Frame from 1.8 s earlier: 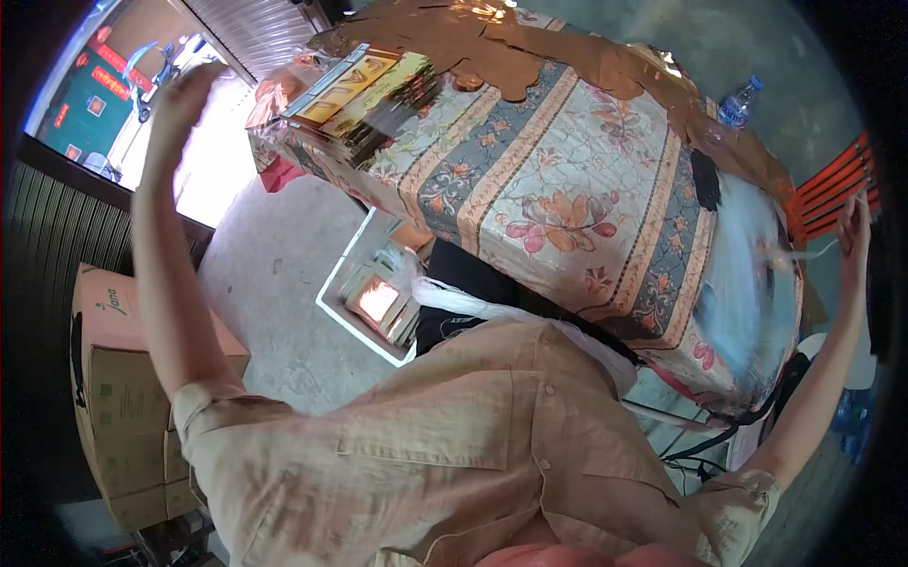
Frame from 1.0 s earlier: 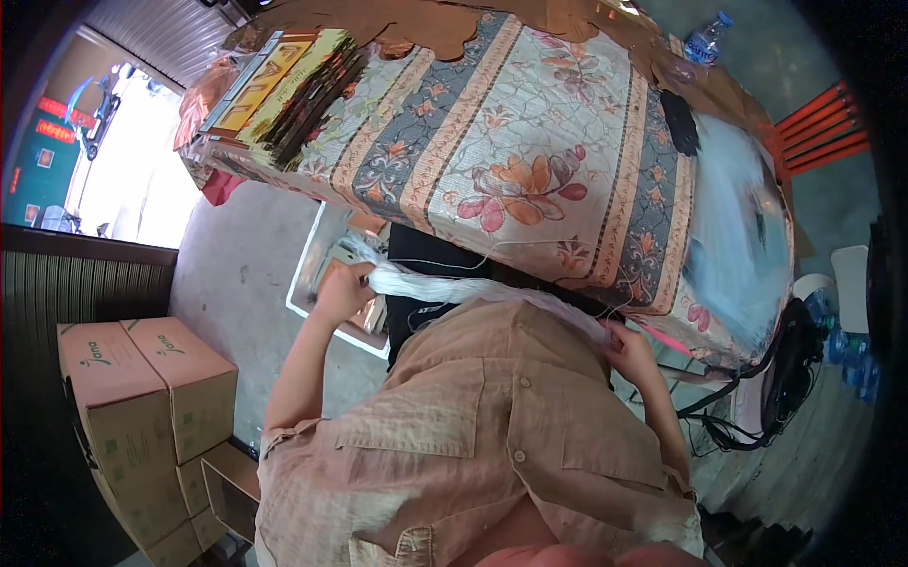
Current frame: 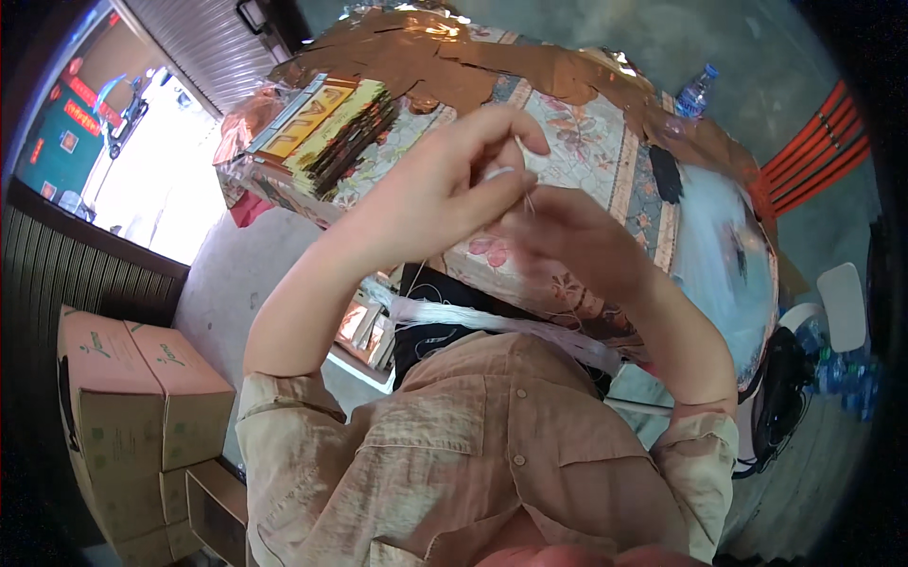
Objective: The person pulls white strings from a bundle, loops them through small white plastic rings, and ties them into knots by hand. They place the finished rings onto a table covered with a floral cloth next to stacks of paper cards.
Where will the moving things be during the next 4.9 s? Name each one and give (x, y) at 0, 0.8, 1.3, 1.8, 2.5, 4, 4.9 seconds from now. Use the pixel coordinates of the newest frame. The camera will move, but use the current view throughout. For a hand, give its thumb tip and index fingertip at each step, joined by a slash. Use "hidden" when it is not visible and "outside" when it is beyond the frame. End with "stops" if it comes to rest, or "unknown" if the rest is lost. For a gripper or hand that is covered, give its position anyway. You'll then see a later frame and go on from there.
white string: (526, 196) (640, 185) (469, 284) (469, 278) (461, 274) (466, 278) (456, 277)
left hand: (526, 176)/(538, 152) (449, 283)/(454, 279) (453, 283)/(455, 286) (458, 282)/(458, 283) (441, 274)/(438, 263) (453, 283)/(454, 282) (430, 270)/(429, 269)
right hand: (544, 231)/(524, 216) (768, 116)/(762, 136) (605, 218)/(599, 213) (472, 288)/(474, 281) (489, 279)/(489, 279) (471, 287)/(472, 282) (480, 283)/(482, 284)

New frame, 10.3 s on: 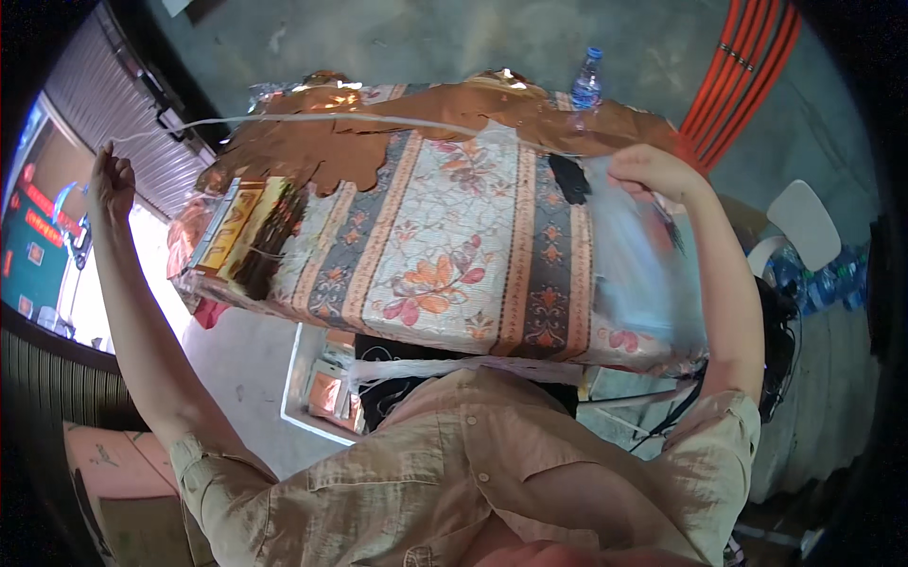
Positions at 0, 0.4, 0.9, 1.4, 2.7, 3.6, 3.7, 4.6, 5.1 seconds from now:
white string: (366, 118) (348, 235) (394, 102) (454, 181) (467, 171) (452, 196) (450, 211) (460, 213) (423, 235)
left hand: (107, 143)/(111, 145) (267, 59)/(289, 75) (373, 37)/(414, 41) (443, 178)/(447, 182) (451, 184)/(455, 201) (443, 209)/(445, 220) (441, 209)/(437, 215) (446, 216)/(456, 208) (418, 243)/(416, 241)
right hand: (613, 171)/(619, 184) (487, 132)/(481, 122) outside/(377, 21) (463, 184)/(448, 187) (475, 180)/(459, 188) (461, 210)/(444, 208) (460, 221)/(450, 226) (466, 205)/(459, 222) (426, 218)/(425, 236)

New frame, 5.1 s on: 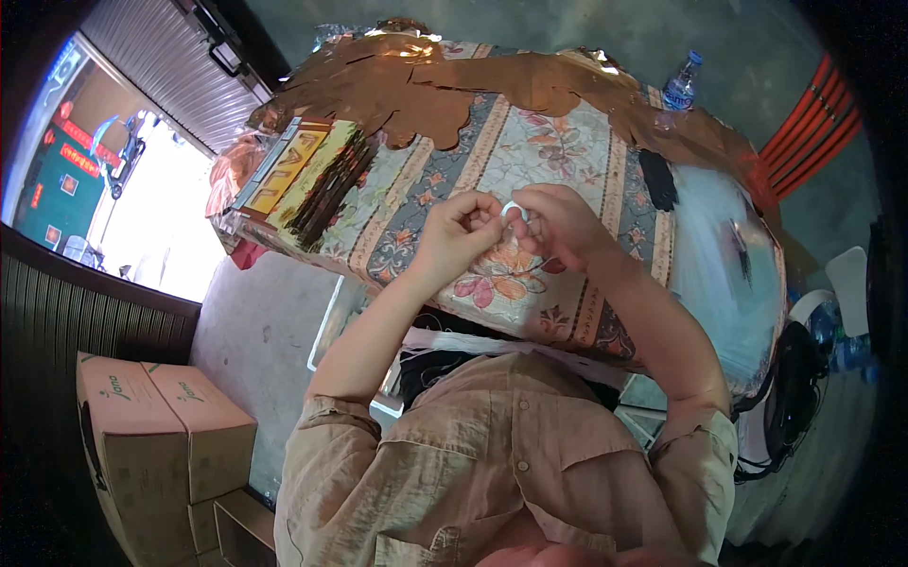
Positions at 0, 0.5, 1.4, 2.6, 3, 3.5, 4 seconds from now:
white string: (512, 213) (376, 180) (365, 186) stops
white string: hidden hidden (428, 322) hidden hidden hidden (380, 335)
left hand: (504, 220)/(501, 217) (372, 196)/(370, 192) (411, 326)/(412, 317) (61, 228)/(61, 215) (266, 331)/(260, 320) (433, 331)/(437, 315) (373, 330)/(371, 330)
right hand: (520, 196)/(515, 215) (499, 200)/(498, 205) (501, 245)/(502, 246) (418, 320)/(396, 292) (485, 316)/(470, 306) (498, 302)/(489, 295) (500, 305)/(489, 299)

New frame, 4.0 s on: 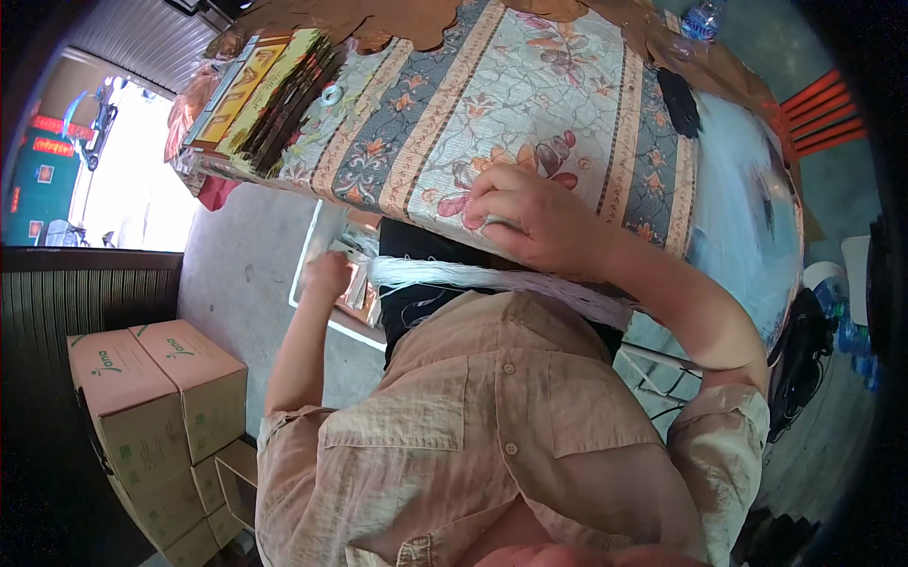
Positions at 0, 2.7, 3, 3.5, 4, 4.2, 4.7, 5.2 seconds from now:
white string: (360, 265) outside outside outside (516, 34) (520, 8) (603, 28) (629, 43)
left hand: (352, 260)/(350, 260) (51, 123)/(72, 136) unknown

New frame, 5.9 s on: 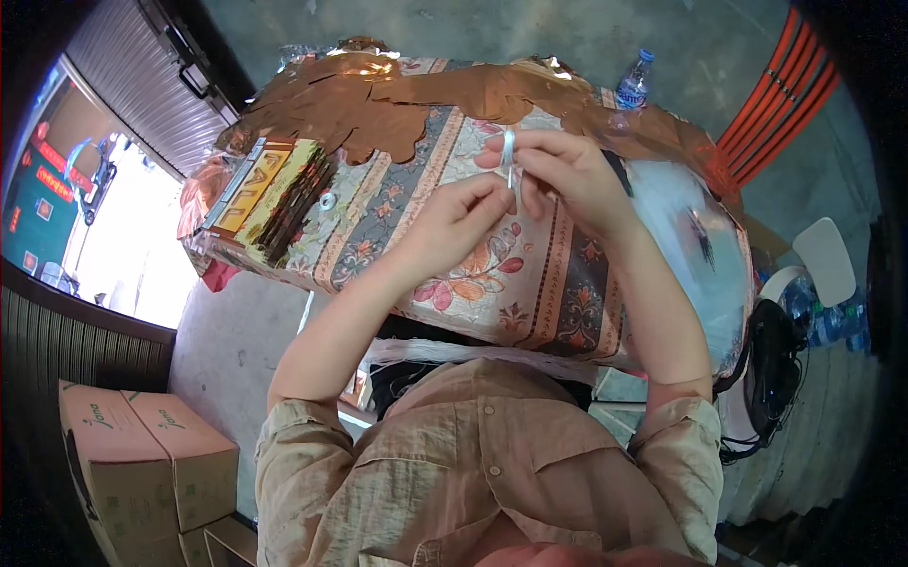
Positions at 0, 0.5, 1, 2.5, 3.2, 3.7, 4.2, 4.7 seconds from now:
white string: (508, 153) (500, 162) (493, 208) (481, 215) (467, 223) (320, 198) (321, 227) hidden
left hand: (502, 192)/(504, 205) (496, 193)/(503, 206) (484, 202)/(480, 207) (471, 223)/(474, 219) (457, 230)/(455, 227) (316, 213)/(312, 211) (313, 267)/(309, 257) (325, 222)/(321, 218)
right hand: (524, 160)/(497, 160) (513, 171)/(490, 164) (500, 218)/(494, 228) (488, 210)/(481, 221) (488, 194)/(480, 205) (496, 249)/(492, 249) (493, 256)/(490, 252) (497, 259)/(493, 255)

